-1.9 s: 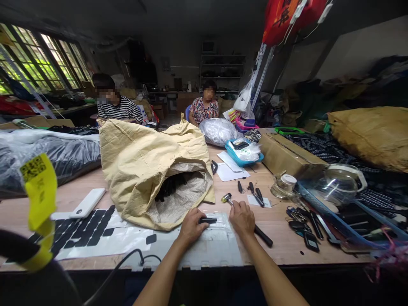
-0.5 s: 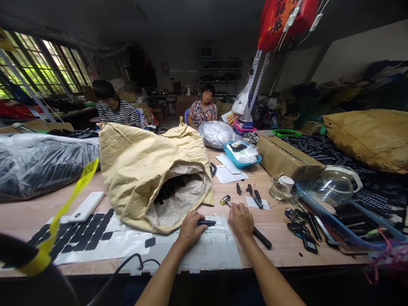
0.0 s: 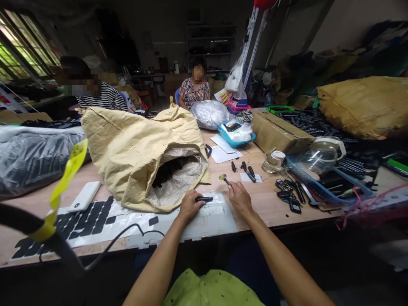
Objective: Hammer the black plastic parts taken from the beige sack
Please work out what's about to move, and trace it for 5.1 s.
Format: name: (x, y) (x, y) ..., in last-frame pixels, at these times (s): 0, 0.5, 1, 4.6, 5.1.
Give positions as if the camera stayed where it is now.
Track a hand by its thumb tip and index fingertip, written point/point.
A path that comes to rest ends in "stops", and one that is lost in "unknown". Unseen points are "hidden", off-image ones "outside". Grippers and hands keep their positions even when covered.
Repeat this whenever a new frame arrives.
small hammer with black handle: (235, 192) (218, 206) (217, 207) (243, 198) (242, 197)
left hand: (203, 202)/(204, 199) (203, 203)/(202, 200) (203, 202)/(202, 201) (182, 165)/(180, 170) (199, 193)/(199, 190)
right hand: (229, 188)/(225, 184) (216, 205)/(208, 197) (217, 205)/(209, 198) (230, 188)/(228, 183) (229, 187)/(228, 182)

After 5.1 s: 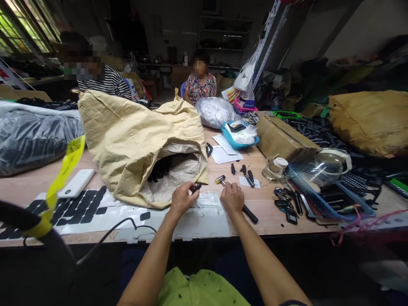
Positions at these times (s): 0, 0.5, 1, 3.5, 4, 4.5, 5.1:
small hammer with black handle: (237, 200) (237, 199) (212, 204) (236, 199) stops
black plastic part: (196, 188) (196, 200) (195, 200) hidden hidden hidden hidden
left hand: (194, 191)/(195, 189) (196, 203)/(196, 200) (197, 202)/(198, 199) unknown
right hand: (225, 188)/(225, 184) (225, 187)/(224, 183) (211, 204)/(204, 195) (223, 187)/(221, 182) stops

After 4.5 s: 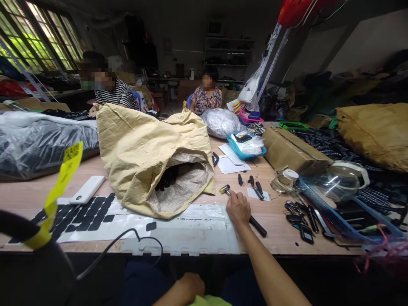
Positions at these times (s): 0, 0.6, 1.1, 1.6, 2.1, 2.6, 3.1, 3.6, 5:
small hammer with black handle: (244, 211) (243, 212) (242, 210) (241, 210) (219, 215) (216, 220) (238, 214) (243, 211) (243, 217)
black plastic part: hidden hidden (178, 186) (202, 210) (204, 209) (202, 210) (204, 210) (207, 214) hidden
right hand: (231, 198)/(229, 192) (230, 198)/(229, 192) (229, 197)/(228, 191) (228, 197)/(227, 191) (219, 213)/(213, 202) (215, 218)/(207, 208) (229, 202)/(223, 193) (229, 198)/(228, 193) (230, 202)/(228, 199)

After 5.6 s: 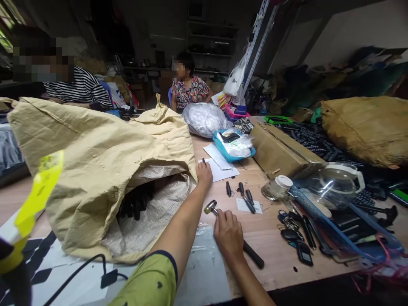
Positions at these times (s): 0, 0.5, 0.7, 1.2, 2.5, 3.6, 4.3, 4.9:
small hammer with black handle: (235, 235) (235, 231) (235, 227) (232, 221) (234, 218) (206, 239) (231, 226) (232, 225)
black plastic part: (204, 162) (208, 177) (210, 184) (164, 200) (163, 205) stops
left hand: (206, 168)/(206, 164) (209, 182)/(215, 180) (203, 192)/(213, 187) (159, 209)/(170, 205) (184, 230)/(186, 220) (186, 231)/(190, 226) (185, 231)/(190, 225) (189, 300)/(196, 287)
right hand: (219, 217)/(216, 211) (218, 212)/(216, 208) (218, 211)/(216, 206) (217, 208)/(216, 202) (220, 206)/(216, 201) (203, 238)/(194, 226) (217, 211)/(213, 203) (216, 211)/(213, 203)

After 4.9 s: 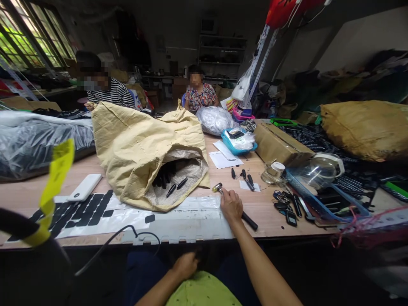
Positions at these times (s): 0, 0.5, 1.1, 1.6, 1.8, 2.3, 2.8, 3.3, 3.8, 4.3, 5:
small hammer with black handle: (237, 207) (237, 207) (236, 206) (235, 207) (235, 207) (214, 211) (213, 209) (240, 206) stops
black plastic part: (171, 190) (171, 190) (172, 188) (198, 204) (197, 203) (199, 204) (199, 204) (200, 205) (209, 239) hidden hidden
left hand: (199, 263)/(205, 256) (202, 274)/(208, 268) (172, 189)/(171, 187) (198, 206)/(200, 203) (197, 207)/(199, 202) (199, 207)/(201, 203) (200, 208)/(201, 205) (200, 209)/(201, 206) (207, 242)/(210, 238) (203, 278)/(203, 270) (164, 184)/(161, 183)
right hand: (223, 195)/(221, 189) (224, 196)/(221, 190) (223, 196)/(221, 189) (222, 195)/(220, 189) (222, 195)/(220, 189) (213, 208)/(206, 200) (211, 209)/(204, 201) (227, 194)/(224, 188) stops

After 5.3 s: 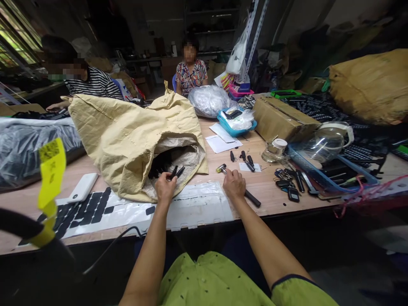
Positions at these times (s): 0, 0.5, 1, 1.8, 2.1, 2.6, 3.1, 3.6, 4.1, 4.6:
small hammer with black handle: (240, 186) (238, 185) (239, 185) (212, 195) (213, 194) (223, 186) (235, 190) stops
black plastic part: (173, 173) (199, 186) (200, 188) (200, 189) (201, 188) (203, 188) (201, 188) (201, 187) (200, 187) (194, 192)
left hand: (173, 177)/(172, 175) (197, 190)/(197, 187) (197, 191)/(198, 188) (200, 192)/(200, 189) (200, 192)/(201, 189) (199, 192)/(201, 189) (197, 191)/(201, 187) (196, 188)/(200, 186) (198, 184)/(201, 193) (193, 193)/(195, 200)
right hand: (226, 175)/(225, 170) (226, 174)/(224, 170) (227, 175)/(225, 170) (209, 193)/(201, 186) (211, 192)/(203, 185) (219, 183)/(212, 176) (222, 180)/(218, 174) stops

